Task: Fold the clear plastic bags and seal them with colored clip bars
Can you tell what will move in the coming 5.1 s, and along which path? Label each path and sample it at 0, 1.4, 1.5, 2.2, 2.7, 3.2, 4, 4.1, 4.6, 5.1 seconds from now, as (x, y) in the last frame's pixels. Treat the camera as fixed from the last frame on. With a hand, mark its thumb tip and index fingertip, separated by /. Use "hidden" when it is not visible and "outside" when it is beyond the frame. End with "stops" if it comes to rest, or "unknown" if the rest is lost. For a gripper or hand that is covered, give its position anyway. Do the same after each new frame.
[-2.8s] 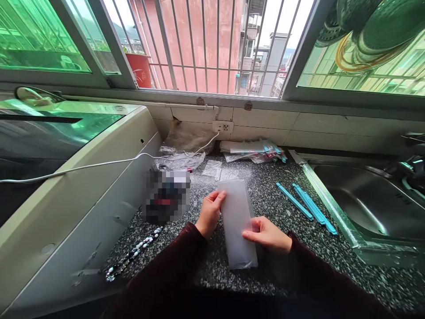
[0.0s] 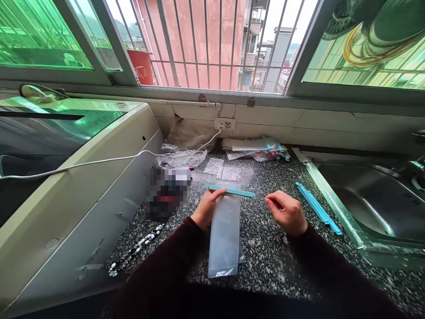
folded clear plastic bag: (225, 235) (228, 241) (227, 243) (229, 248) (231, 248) (231, 250) (229, 243) stops
blue clip bar: (230, 191) (242, 198) (242, 198) (241, 200) (240, 199) (239, 200) (242, 197) (248, 196) (271, 197) (274, 197)
left hand: (228, 189)/(229, 188) (226, 187)/(235, 201) (228, 188)/(232, 203) (230, 191)/(233, 207) (228, 190)/(233, 206) (227, 189)/(230, 207) (227, 187)/(225, 203) (226, 187)/(226, 201) (223, 186)/(222, 198) (219, 185)/(219, 195)
right hand: (267, 199)/(265, 203) (259, 205)/(254, 203) (260, 205)/(254, 202) (261, 205)/(254, 202) (262, 205)/(254, 201) (261, 205)/(254, 201) (263, 203)/(258, 198) (265, 201)/(262, 196) (281, 198)/(275, 194) (285, 197)/(282, 191)

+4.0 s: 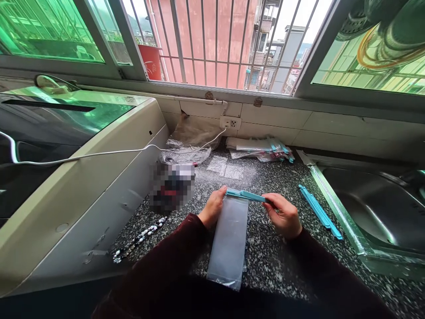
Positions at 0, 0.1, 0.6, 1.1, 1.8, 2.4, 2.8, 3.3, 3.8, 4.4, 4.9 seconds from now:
folded clear plastic bag: (229, 239) (230, 239) (229, 238) (227, 238) (225, 235) (226, 233) (231, 231) (235, 232) (233, 228) stops
blue clip bar: (246, 195) (251, 195) (274, 196) (278, 196) (274, 197) (273, 200) (283, 195) (272, 200) (268, 204) (268, 200) (267, 200)
left hand: (230, 185)/(228, 200) (230, 185)/(228, 199) (226, 183)/(225, 196) (223, 182)/(221, 192) (221, 182)/(219, 192) (225, 182)/(230, 192) (236, 200)/(237, 196) (241, 198)/(243, 199) (241, 195)/(243, 196) (237, 191)/(238, 195) (238, 193)/(240, 196)
right hand: (265, 203)/(261, 198) (267, 201)/(264, 196) (283, 199)/(278, 194) (288, 198)/(285, 192) (281, 200)/(281, 195) (265, 200)/(266, 196) (273, 192)/(274, 190) (262, 198)/(264, 196) (258, 202)/(259, 199) (261, 204)/(264, 198) (264, 204)/(264, 199)

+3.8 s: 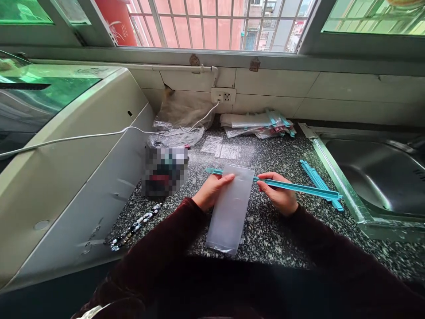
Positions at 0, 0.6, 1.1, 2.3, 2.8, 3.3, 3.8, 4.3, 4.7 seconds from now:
blue clip bar: (267, 182) (267, 178) (266, 178) (237, 176) stops
left hand: (238, 175)/(240, 176) (233, 171)/(234, 175) (233, 172)/(236, 176) (236, 177)/(239, 178) (238, 178)/(238, 178) (238, 178)/(233, 186) (234, 185)/(237, 185) (234, 189)/(238, 190) (235, 190)/(240, 184)

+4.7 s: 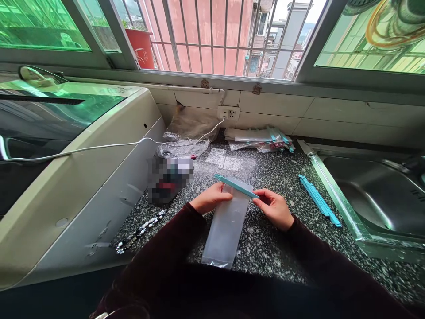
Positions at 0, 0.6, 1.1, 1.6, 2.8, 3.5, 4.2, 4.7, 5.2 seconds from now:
folded clear plastic bag: (226, 223) (224, 226) (224, 220) (222, 219) (220, 225) (225, 225) (249, 204) (247, 207) (240, 224)
blue clip bar: (237, 186) (236, 191) (238, 187) (237, 188) (236, 194) (238, 192) (258, 174) (257, 177) (247, 187)
left hand: (237, 200)/(241, 195) (235, 205)/(238, 196) (230, 178)/(229, 181) (229, 177)/(222, 183) (233, 184)/(223, 190) (234, 183)/(224, 191) (247, 211)/(238, 216) (247, 215)/(239, 220) (246, 197)/(244, 203)
right hand: (253, 199)/(251, 194) (250, 205)/(251, 201) (251, 203)/(254, 199) (248, 204)/(251, 200) (242, 202)/(248, 206) (245, 199)/(249, 202) (268, 182)/(269, 186) (268, 185)/(266, 188) (257, 193)/(256, 197)

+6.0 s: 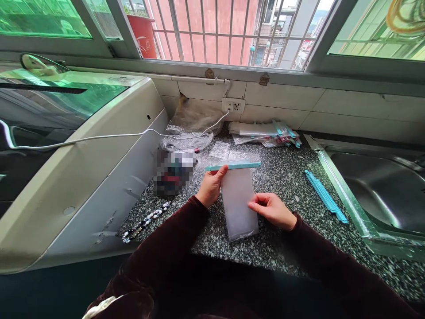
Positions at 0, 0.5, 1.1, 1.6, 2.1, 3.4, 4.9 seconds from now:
folded clear plastic bag: (238, 200) (236, 212) (250, 178) (258, 128) (256, 131) (261, 127) (261, 127)
blue clip bar: (233, 167) (240, 177) (266, 157) (278, 124) (275, 125) (279, 128) (279, 128)
left hand: (228, 166)/(231, 167) (237, 174)/(238, 176) (249, 188)/(249, 186) (245, 128)/(242, 123) (238, 133)/(238, 133) (206, 146)/(205, 146) (201, 147)/(202, 149)
right hand: (247, 204)/(253, 211) (262, 189)/(263, 183) (277, 166)/(279, 167) (280, 130)/(284, 131) (272, 127)/(277, 128) (217, 137)/(217, 135) (213, 130)/(215, 129)

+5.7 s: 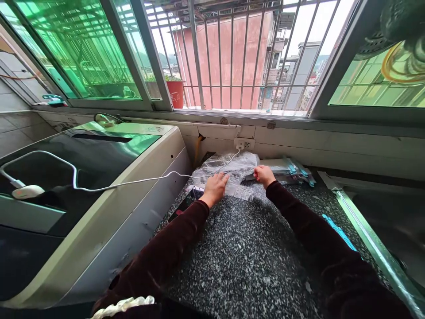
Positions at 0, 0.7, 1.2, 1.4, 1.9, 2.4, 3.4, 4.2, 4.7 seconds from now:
large crumpled clear plastic bag: (234, 174) (235, 172) (228, 178) (232, 186) (309, 270) (289, 288) (251, 283) (284, 275) (332, 241)
heap of loose clear plastic bags: (221, 172) (224, 170) (218, 171) (223, 173) (228, 182) (229, 186) stops
left hand: (224, 185)/(226, 175) (234, 182)/(231, 188) (230, 172)/(232, 170) (230, 170)/(229, 168) (236, 174)/(235, 170) (271, 235)/(265, 242) (226, 231)/(240, 229) (246, 251)/(243, 244) (239, 223)/(237, 211)
right hand: (249, 168)/(249, 170) (233, 178)/(232, 174) (222, 183)/(223, 178) (235, 194)/(236, 197) (320, 231)/(322, 232) (320, 254)/(318, 253) (271, 214)/(260, 200) (367, 228)/(381, 226) outside

